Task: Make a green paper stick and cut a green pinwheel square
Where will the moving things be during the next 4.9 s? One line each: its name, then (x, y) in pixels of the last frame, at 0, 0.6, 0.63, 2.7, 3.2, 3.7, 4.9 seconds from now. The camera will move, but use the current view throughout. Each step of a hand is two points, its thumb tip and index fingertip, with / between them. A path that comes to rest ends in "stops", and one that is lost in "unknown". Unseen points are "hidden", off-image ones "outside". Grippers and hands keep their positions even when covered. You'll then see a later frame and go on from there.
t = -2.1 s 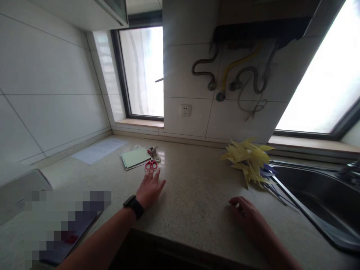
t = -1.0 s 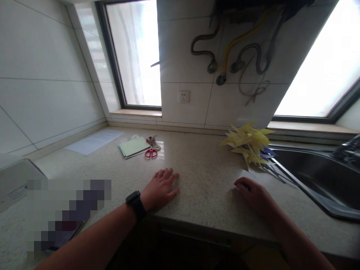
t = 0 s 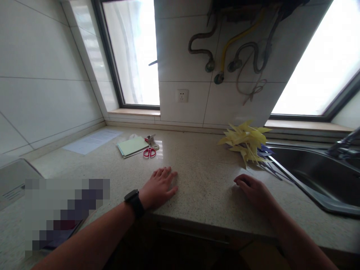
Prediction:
stack of colored paper squares: (133, 146) (133, 146) (133, 146) (138, 143) (141, 133) (144, 120) (200, 146)
left hand: (176, 189)/(177, 174) (174, 183)/(178, 174) (174, 183)/(178, 174) (133, 140)/(130, 138) unknown
right hand: (237, 181)/(235, 183) (224, 184)/(219, 182) (220, 182)/(215, 180) (207, 163)/(203, 160) (207, 163)/(203, 160) (207, 163)/(203, 160) (206, 151)/(208, 144)

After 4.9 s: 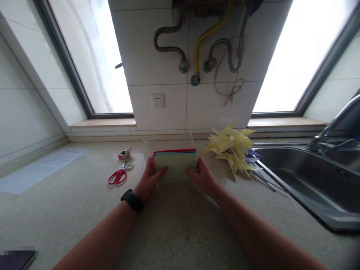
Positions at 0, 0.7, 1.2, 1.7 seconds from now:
stack of colored paper squares: (175, 166) (177, 168) (177, 167) (168, 158)
right hand: (187, 169)/(189, 159) (186, 169)/(185, 161) (186, 167)/(185, 162) (175, 155)/(177, 152)

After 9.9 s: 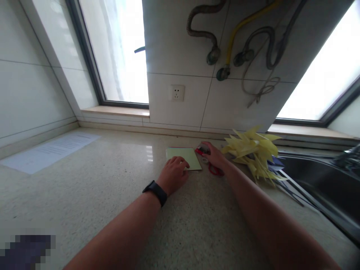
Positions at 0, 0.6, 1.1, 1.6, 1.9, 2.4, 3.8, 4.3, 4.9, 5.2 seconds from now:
small red and gray pack: (201, 151) (209, 158) stops
light green paper square: hidden hidden hidden hidden hidden hidden (206, 189) (203, 194) (205, 197) (206, 203)
left hand: (187, 171)/(189, 167) (185, 170)/(184, 164) (185, 170)/(184, 164) (186, 171)/(185, 165) (185, 171)/(185, 165) (186, 170)/(185, 165) (204, 216)/(209, 206) (199, 218)/(203, 210) (201, 213)/(202, 211) (201, 212)/(203, 211)
right hand: (201, 150)/(201, 145) (210, 161)/(205, 151) (226, 169)/(224, 157) (219, 170)/(215, 159) (218, 171)/(212, 161) (218, 173)/(214, 164) (223, 208)/(219, 205) (219, 214)/(218, 211) (219, 242)/(211, 221) (218, 245)/(213, 227)

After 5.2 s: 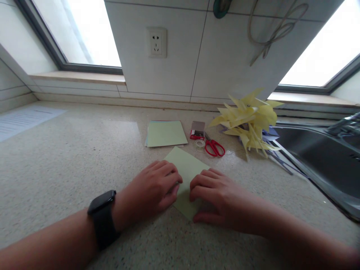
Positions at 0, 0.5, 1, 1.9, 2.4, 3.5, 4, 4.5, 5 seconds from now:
light green paper square: (186, 178) (175, 179) (173, 177) (174, 177) (181, 176) (185, 182) (184, 177) (179, 175) (182, 199)
left hand: (178, 188)/(182, 187) (172, 177)/(173, 177) (169, 173)/(169, 174) (169, 175)/(169, 175) (173, 181)/(177, 179) (176, 185)/(179, 187) (172, 187)/(180, 187) (165, 194)/(176, 188) (165, 259)/(179, 226)
right hand: (193, 221)/(190, 202) (206, 178)/(201, 173) (216, 179)/(207, 182) (214, 190)/(213, 192) (226, 147)/(224, 141) (194, 231)/(187, 204) (192, 218)/(187, 202) (191, 215)/(189, 207) (196, 259)/(190, 261)

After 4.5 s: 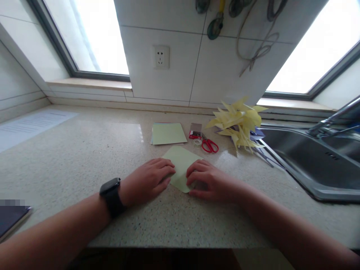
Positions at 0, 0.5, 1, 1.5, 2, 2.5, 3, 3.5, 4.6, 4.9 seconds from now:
light green paper square: (181, 166) (184, 183) (186, 186) (184, 189) (183, 189) (184, 190) (183, 190) stops
left hand: (170, 180)/(179, 176) (171, 224)/(181, 202) (169, 239)/(182, 214) (169, 240)/(180, 217) (169, 240)/(179, 217) (169, 240)/(179, 217) (168, 241)/(179, 218) (169, 240)/(179, 218) (169, 242)/(183, 219) (170, 241)/(184, 218)
right hand: (191, 195)/(189, 189) (194, 223)/(190, 224) (193, 227)/(190, 228) (193, 232)/(192, 234) (192, 236)/(189, 235) (191, 239)/(189, 238) (191, 243)/(188, 243) (193, 244)/(187, 243) (195, 242)/(186, 235) (197, 248)/(187, 236)

